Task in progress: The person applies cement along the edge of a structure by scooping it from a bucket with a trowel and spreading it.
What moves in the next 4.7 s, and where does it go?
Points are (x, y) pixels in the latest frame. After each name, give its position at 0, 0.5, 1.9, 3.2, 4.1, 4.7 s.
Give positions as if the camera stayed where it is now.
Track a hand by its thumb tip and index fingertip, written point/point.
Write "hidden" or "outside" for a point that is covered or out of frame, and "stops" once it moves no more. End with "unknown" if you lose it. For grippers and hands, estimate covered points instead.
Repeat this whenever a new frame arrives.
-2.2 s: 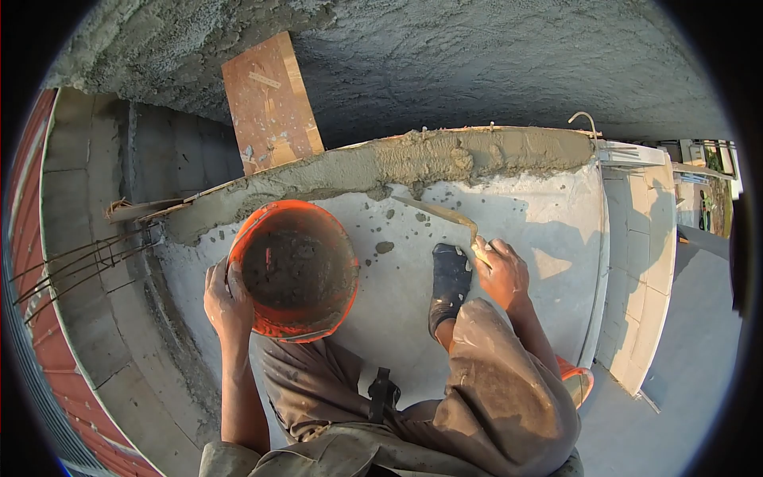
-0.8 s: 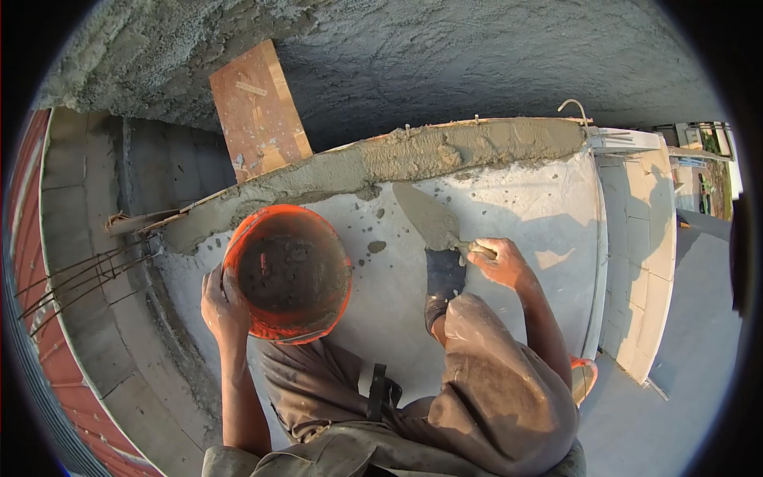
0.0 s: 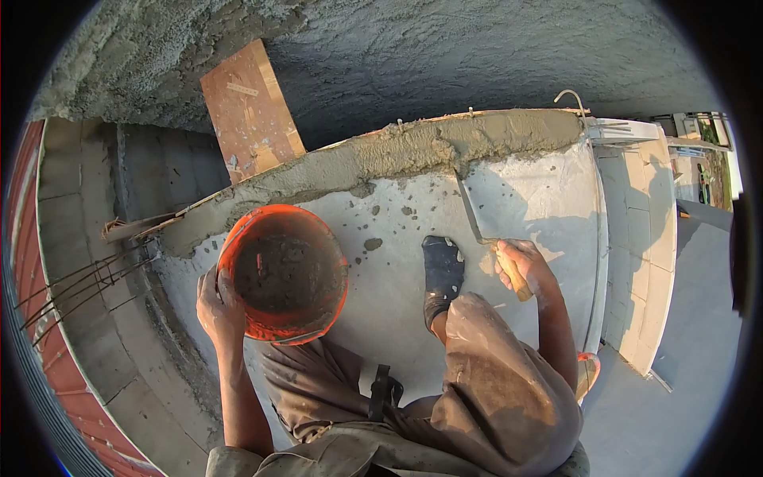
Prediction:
steel trowel with wooden handle: (471, 217) (533, 189) (520, 170) (485, 173) (479, 141) (526, 165)
right hand: (501, 242)/(499, 256) (540, 230)/(548, 221) (524, 208)/(529, 209) (504, 211)/(509, 206) (501, 157)/(516, 161) (541, 202)/(546, 199)

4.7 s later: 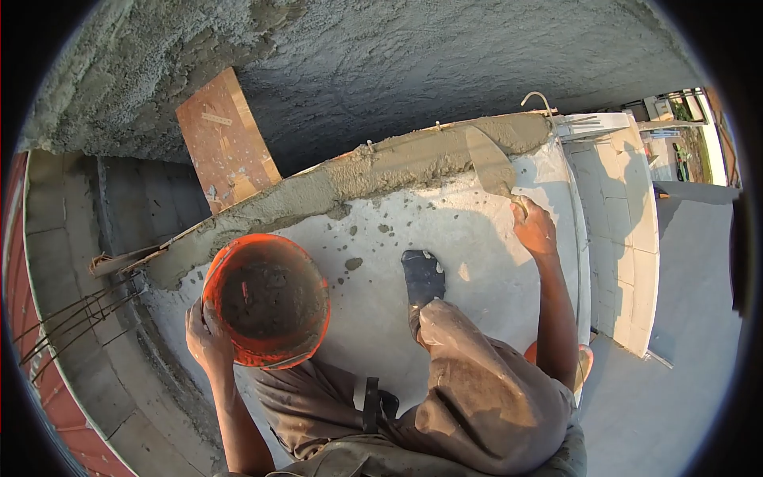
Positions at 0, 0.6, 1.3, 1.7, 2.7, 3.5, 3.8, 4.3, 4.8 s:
steel trowel with wooden handle: (496, 172) (414, 225) (326, 310) (412, 248) (545, 138) (476, 194) (349, 261) (270, 327) (287, 343)
orange plastic bucket: (266, 301) (276, 300) (282, 295) (285, 294) (275, 298) (271, 301) (267, 321) (248, 343) (248, 358)
left hand: (206, 304)/(202, 298) (219, 304)/(215, 296) (240, 292)/(232, 282) (228, 290)/(222, 282) (215, 298)/(213, 289) (210, 303)/(209, 297) (218, 334)/(213, 326) (223, 349)/(209, 341) (234, 356)/(221, 345)
right hand: (514, 206)/(519, 202) (472, 254)/(471, 232) (377, 320)/(374, 302) (455, 279)/(455, 264) (551, 161)/(546, 170) (497, 238)/(505, 242) (425, 275)/(424, 251) (309, 333)/(308, 324) (324, 359)/(329, 343)

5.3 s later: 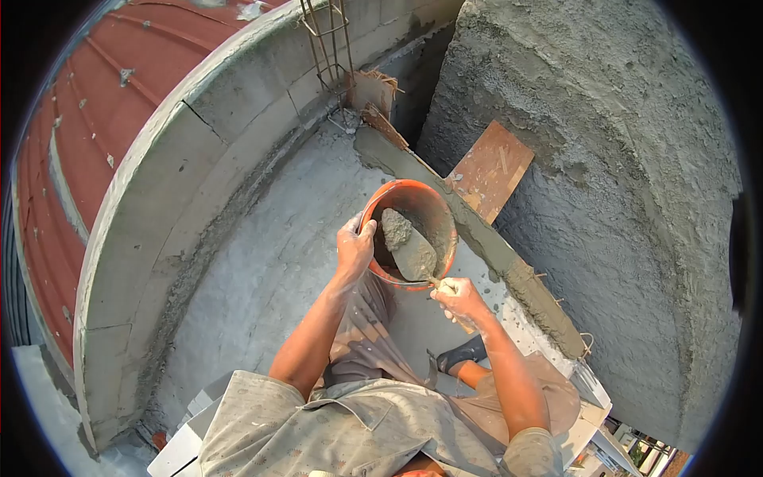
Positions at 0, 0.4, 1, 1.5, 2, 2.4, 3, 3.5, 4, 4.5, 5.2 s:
steel trowel with wooden handle: (415, 256) (413, 168) (369, 150) (427, 199) (448, 210) (440, 195) (477, 205) (450, 188) (368, 246) (413, 187) (436, 199)
orange plastic bucket: (408, 234) (318, 225) (313, 237) (312, 239) (310, 239) (310, 239) (310, 239) (316, 230) (368, 219) (335, 213) (316, 229)
left hand: (371, 221)/(369, 210) (276, 233)/(277, 230) (274, 245)/(274, 243) (273, 247)/(273, 244) (273, 247)/(274, 245) (273, 246)/(275, 245) (273, 247)/(275, 245) (278, 235)/(279, 236) (358, 201)/(353, 190) (297, 198)/(290, 197) (280, 225)/(277, 228)
right hand: (434, 294)/(440, 299) (419, 200)/(425, 198) (364, 165)/(363, 172) (421, 220)/(419, 229) (441, 228)/(433, 236) (429, 214)/(423, 223) (462, 231)/(469, 229) (449, 231)/(452, 223) (395, 264)/(397, 264) (427, 223)/(427, 222) (430, 222)/(425, 230)

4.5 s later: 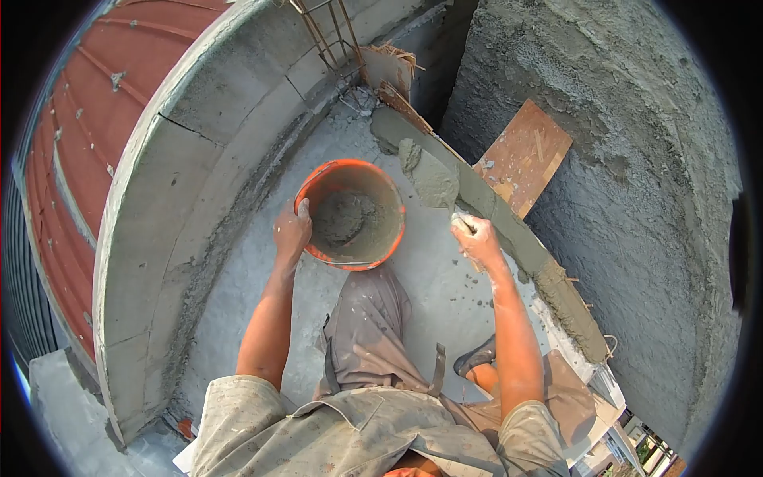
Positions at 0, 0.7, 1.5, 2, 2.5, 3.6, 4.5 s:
steel trowel with wooden handle: (438, 185) (464, 195) (409, 222) (410, 208) (408, 258) (315, 147) (281, 303)
orange plastic bucket: (349, 215) (330, 228) (350, 222) (376, 242) (375, 247) (260, 282) (256, 281)
left hand: (304, 201)/(298, 198) (289, 228)/(287, 229) (306, 215)/(303, 213) (364, 225)/(355, 208) (376, 244)/(366, 229) (232, 307)/(234, 302) (223, 288)/(223, 277)
right hand: (453, 229)/(453, 225) (456, 222)/(451, 229) (440, 261)/(445, 250) (430, 239)/(433, 232) (420, 279)/(424, 275) (333, 150)/(330, 160) (312, 298)/(306, 290)

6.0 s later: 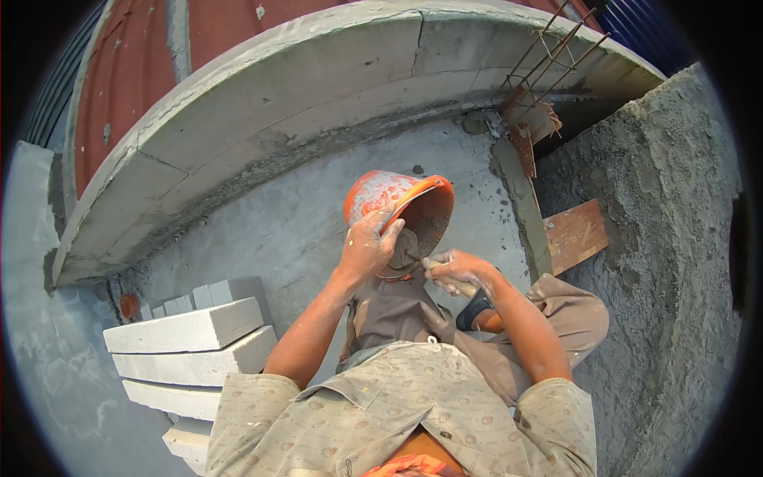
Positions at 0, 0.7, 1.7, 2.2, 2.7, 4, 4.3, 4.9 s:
steel trowel with wooden handle: (408, 250) (445, 145) (383, 233) (414, 199) (431, 217) (511, 161) (448, 158) (316, 200)
orange plastic bucket: (403, 221) (344, 210) (364, 197) (382, 221) (375, 225) (306, 234) (312, 238) (302, 244)
left hand: (398, 222)/(392, 206) (303, 209)/(303, 205) (339, 185)/(333, 174) (378, 215)/(374, 202) (358, 227)/(353, 213) (270, 262)/(275, 254) (291, 269)/(280, 270) (345, 413)/(349, 411)
right hand: (427, 274)/(433, 277) (466, 156)/(451, 162) (424, 242)/(412, 229) (435, 236)/(435, 228) (450, 259)/(456, 251) (528, 210)/(531, 197) (477, 218)/(484, 195) (365, 236)/(366, 219)

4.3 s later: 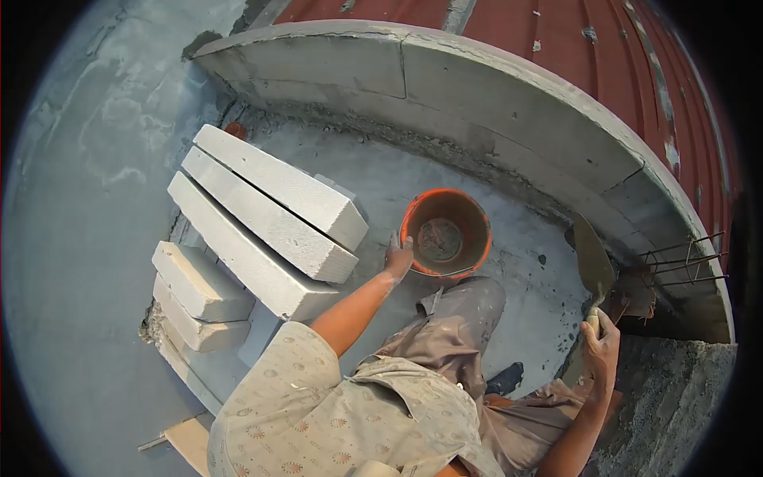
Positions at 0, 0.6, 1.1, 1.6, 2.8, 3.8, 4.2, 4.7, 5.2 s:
steel trowel with wooden handle: (595, 270) (504, 213) (505, 197) (538, 199) (537, 222) (519, 209) (451, 288) (445, 314) (377, 343)
orange plastic bucket: (445, 233) (434, 229) (434, 229) (434, 229) (434, 229) (235, 366) (270, 409) (277, 412) (277, 412)
orange plastic bucket: hidden hidden (303, 455) (302, 447) (343, 355) (342, 363) (342, 363) (343, 359) (356, 353)
left hand: (410, 237)/(396, 230) (339, 374)/(339, 376) (286, 436)/(277, 442) (312, 427)/(307, 429) (376, 336)/(365, 335) (270, 411)/(271, 395) (289, 414)/(289, 408) (316, 371)/(318, 361) (332, 367)/(331, 362)
right hand: (583, 321)/(591, 312) (513, 267)/(517, 257) (515, 257)/(519, 244) (537, 268)/(544, 253) (557, 273)/(558, 251) (541, 263)/(540, 251) (493, 317)/(491, 299) (490, 341)/(487, 322) (407, 358)/(407, 352)

